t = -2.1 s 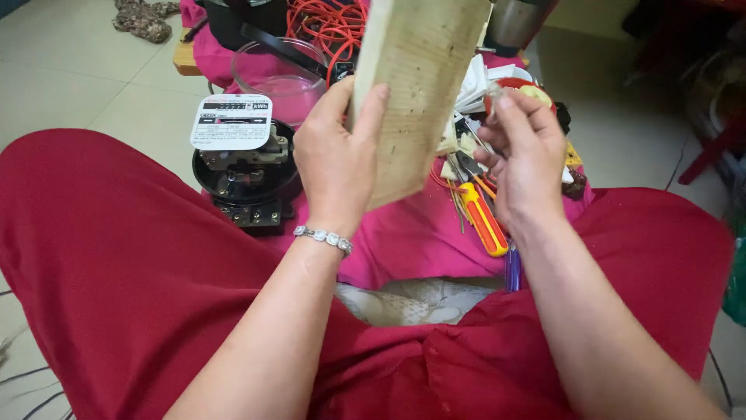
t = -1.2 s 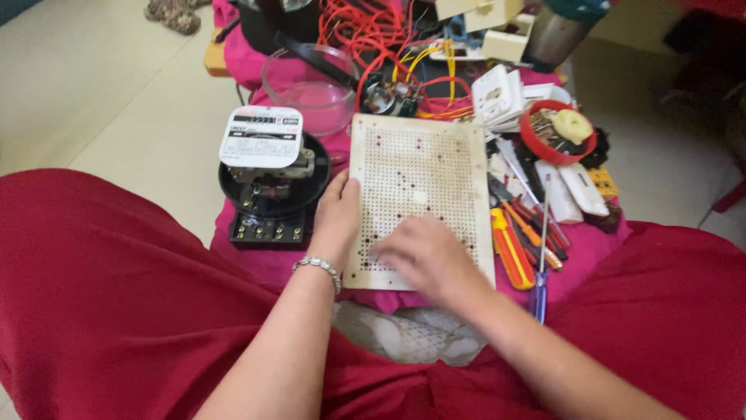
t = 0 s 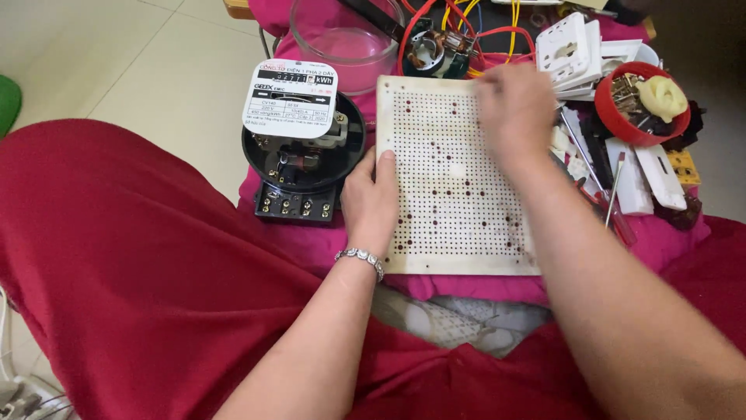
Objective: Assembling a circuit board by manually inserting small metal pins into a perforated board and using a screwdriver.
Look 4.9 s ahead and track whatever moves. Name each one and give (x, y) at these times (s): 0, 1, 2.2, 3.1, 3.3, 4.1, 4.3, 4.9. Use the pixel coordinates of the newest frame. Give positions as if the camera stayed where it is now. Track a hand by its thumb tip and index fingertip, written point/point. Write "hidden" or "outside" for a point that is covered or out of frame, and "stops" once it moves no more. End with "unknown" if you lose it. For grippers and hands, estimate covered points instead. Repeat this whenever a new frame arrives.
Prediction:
white perforated board: (457, 175) (456, 178) (450, 176) (459, 176) (460, 174) (462, 181) (471, 168) (507, 141)
left hand: (386, 156)/(384, 147) (389, 157)/(379, 149) (378, 157)/(374, 149) (385, 155)/(379, 150) (383, 154)/(379, 152) (405, 162)/(386, 157) (393, 157)/(400, 157) (452, 179)/(448, 157)
right hand: (483, 83)/(486, 85) (493, 230)/(488, 220) (484, 247)/(490, 240) (460, 195)/(458, 194) (425, 180)/(425, 175) (573, 167)/(572, 163) (664, 184)/(676, 190) (723, 163)/(639, 146)

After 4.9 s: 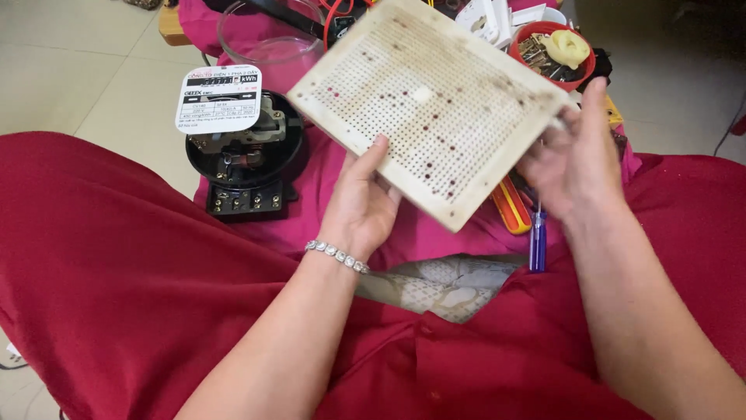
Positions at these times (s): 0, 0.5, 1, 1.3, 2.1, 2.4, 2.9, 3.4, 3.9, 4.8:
white perforated board: (424, 103) (449, 96) (457, 132) (455, 131) (429, 142) (436, 159) (440, 182) (440, 182) (440, 185) (430, 185)
red bowl of screws and pins: (551, 56) (551, 56) (551, 56) (551, 56) (565, 59) (561, 60) (533, 77) (527, 81) (523, 89) (534, 89)
pale yellow round plastic part: (565, 47) (565, 47) (565, 47) (565, 47) (565, 47) (581, 45) (566, 37) (556, 41) (544, 42) (413, 73)
left hand: (380, 143)/(381, 128) (340, 137)/(359, 132) (345, 125)/(348, 122) (341, 120)/(343, 114) (335, 125)/(349, 134) (346, 127)/(359, 140) (361, 139)/(372, 154) (362, 139)/(372, 154) (365, 142)/(374, 159) (358, 144)/(364, 164)
right hand: (602, 86)/(547, 92) (557, 105)/(541, 92) (572, 115)/(552, 109) (569, 116)/(550, 111) (593, 53)/(627, 45) (566, 62)/(606, 49) (555, 59)/(600, 41) (547, 63)/(589, 38) (533, 65)/(574, 36) (409, 84)/(436, 61)

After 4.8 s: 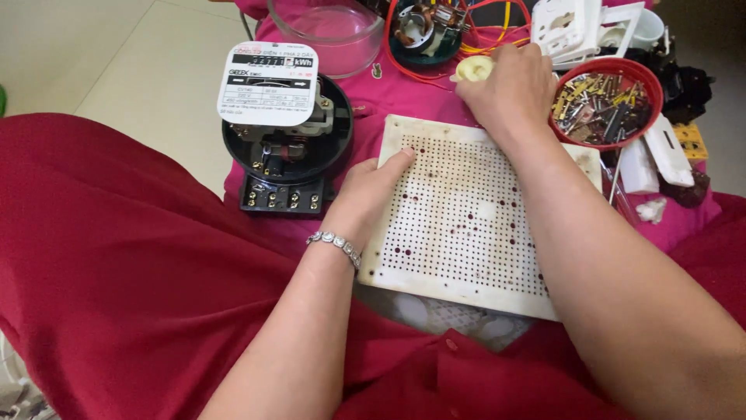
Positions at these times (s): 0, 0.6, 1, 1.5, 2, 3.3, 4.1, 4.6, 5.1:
white perforated board: (484, 213) (481, 217) (485, 216) (476, 230) (456, 215) (458, 223) stops
red bowl of screws and pins: (605, 104) (605, 104) (605, 104) (605, 104) (605, 104) (605, 104) (616, 110) (479, 152) (492, 172)
left hand: (407, 155)/(406, 174) (405, 156)/(404, 175) (394, 152)/(393, 171) (379, 161)/(383, 178) (366, 149)/(357, 169) (393, 164)/(359, 117) (445, 163)/(444, 124) (448, 157)/(429, 125) (475, 189)/(455, 135)
right hand: (464, 82)/(499, 59) (510, 63)/(535, 40) (622, 207)/(628, 216) (592, 205)/(632, 181) (524, 227)/(552, 200) (665, 138)/(672, 146) (658, 135)/(654, 125) (539, 157)/(536, 146) (499, 171)/(500, 166)

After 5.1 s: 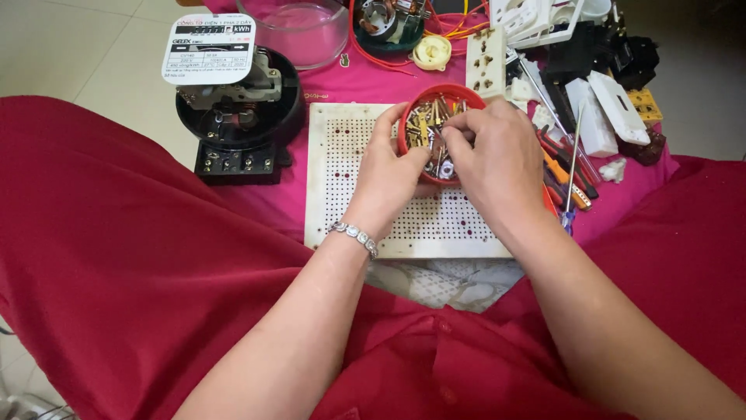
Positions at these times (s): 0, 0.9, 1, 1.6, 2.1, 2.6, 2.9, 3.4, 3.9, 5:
left hand: (423, 146)/(404, 101) (417, 148)/(398, 119) stops
right hand: (448, 132)/(449, 128) (492, 108)/(490, 107) (489, 114)/(490, 111) (469, 162)/(461, 151) (495, 132)/(496, 127) (488, 136)/(488, 133) (481, 147)/(482, 145) (491, 143)/(493, 139) (486, 144)/(482, 141) (476, 131)/(474, 129)

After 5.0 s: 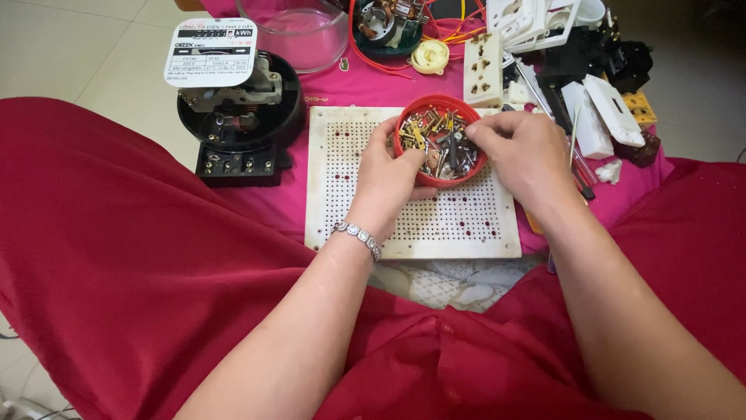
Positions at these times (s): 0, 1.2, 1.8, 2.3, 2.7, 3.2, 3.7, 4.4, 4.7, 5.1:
right hand: (475, 134)/(474, 133) (474, 164)/(471, 165) (488, 128)/(487, 125) (483, 132)/(476, 115) (482, 149)/(479, 135) (453, 159)/(461, 144) (455, 170)/(448, 159) (461, 147)/(461, 137) (479, 141)/(471, 132) (456, 178)/(460, 169)

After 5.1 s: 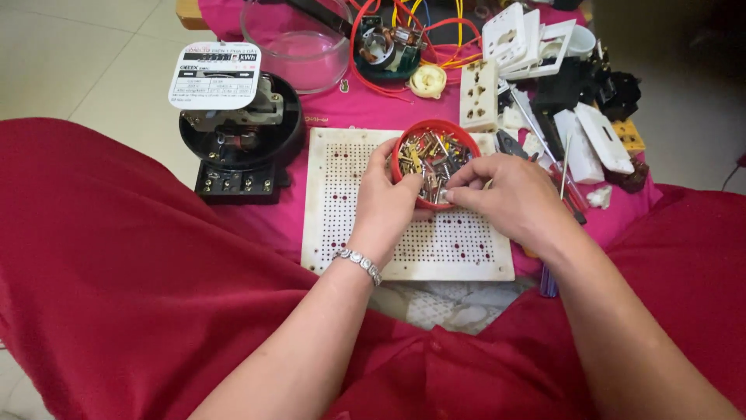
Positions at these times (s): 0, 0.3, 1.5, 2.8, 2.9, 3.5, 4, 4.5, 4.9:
right hand: (452, 204)/(456, 195) (452, 205)/(448, 193) (469, 197)/(461, 189) (463, 217)/(460, 211) (464, 225)/(462, 213) (469, 215)/(469, 210) (457, 221)/(452, 212) (446, 224)/(443, 212) (441, 225)/(445, 212)

